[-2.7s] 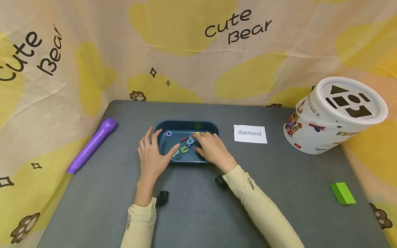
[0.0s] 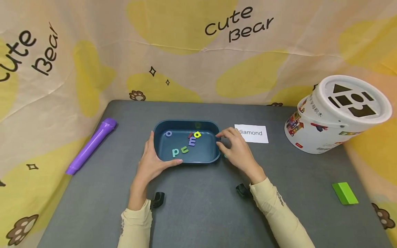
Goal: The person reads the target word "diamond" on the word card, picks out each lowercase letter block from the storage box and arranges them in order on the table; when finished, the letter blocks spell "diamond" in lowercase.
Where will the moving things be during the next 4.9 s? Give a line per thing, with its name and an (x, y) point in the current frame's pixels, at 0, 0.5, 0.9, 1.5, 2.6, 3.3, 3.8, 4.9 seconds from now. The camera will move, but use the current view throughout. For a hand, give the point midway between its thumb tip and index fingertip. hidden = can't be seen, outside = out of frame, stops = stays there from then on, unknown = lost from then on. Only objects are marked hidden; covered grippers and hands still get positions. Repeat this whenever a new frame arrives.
red letter i block: (190, 136) (190, 138) (190, 140) (190, 142) hidden (235, 153) stops
right hand: (213, 142) (186, 145) (182, 140) (188, 144) (219, 140) (231, 153) (231, 153) (180, 152)

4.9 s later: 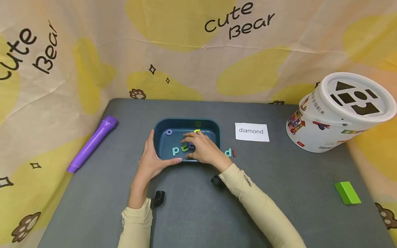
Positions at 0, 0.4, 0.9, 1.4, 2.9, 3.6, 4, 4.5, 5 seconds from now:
yellow letter a block: (197, 132) (197, 132) (196, 132) (198, 136) (243, 146) (240, 153) stops
right hand: (181, 150) (181, 150) (181, 142) (195, 139) (238, 146) (239, 152) (239, 150) (210, 142) (188, 145)

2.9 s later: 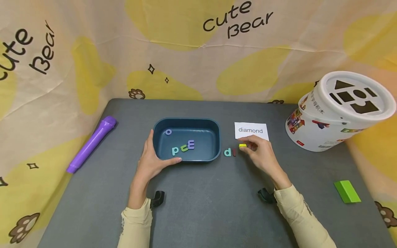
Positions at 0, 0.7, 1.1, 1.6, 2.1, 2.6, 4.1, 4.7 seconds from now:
purple letter m block: (191, 145) (191, 145) (191, 145) (191, 145) (191, 145) (191, 144) (225, 140) (251, 151)
right hand: (237, 146) (238, 152) (238, 150) (209, 141) (187, 146) (186, 144) (222, 140) (251, 149)

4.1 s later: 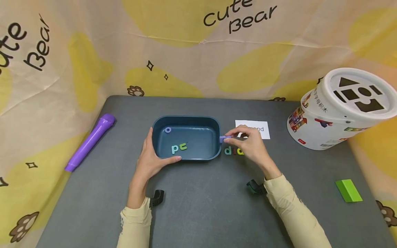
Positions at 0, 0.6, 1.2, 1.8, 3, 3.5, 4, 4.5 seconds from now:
purple letter m block: (225, 138) (252, 150) stops
purple letter o block: (167, 130) (167, 130) (167, 130) (167, 130) (167, 130) (167, 131) (183, 139) (194, 138)
right hand: (223, 139) (252, 148) (250, 150) (249, 150) (169, 139) (165, 138) (181, 141) (190, 139)

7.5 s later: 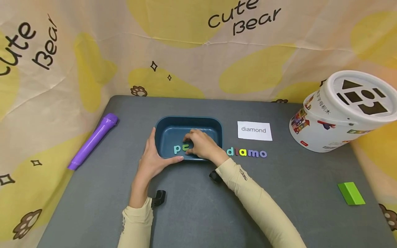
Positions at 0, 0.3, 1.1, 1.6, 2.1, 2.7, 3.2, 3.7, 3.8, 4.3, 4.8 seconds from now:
green letter n block: (185, 147) (186, 146) (222, 132) (258, 136) (276, 148) (272, 154) stops
right hand: (181, 149) (181, 147) (218, 133) (256, 137) (271, 148) (267, 155) (246, 139) (198, 138) (191, 138) (175, 147) (177, 148)

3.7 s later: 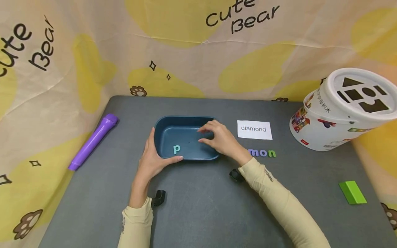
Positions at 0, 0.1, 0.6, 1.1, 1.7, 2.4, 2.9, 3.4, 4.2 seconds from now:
teal letter d block: (176, 149) (176, 149) (176, 149) (179, 148) (190, 137) (243, 131) (274, 137) (281, 152) (281, 153)
right hand: (197, 137) (190, 138) (175, 147) (176, 148) (185, 140) (239, 132) (269, 140) (280, 150) (278, 152)

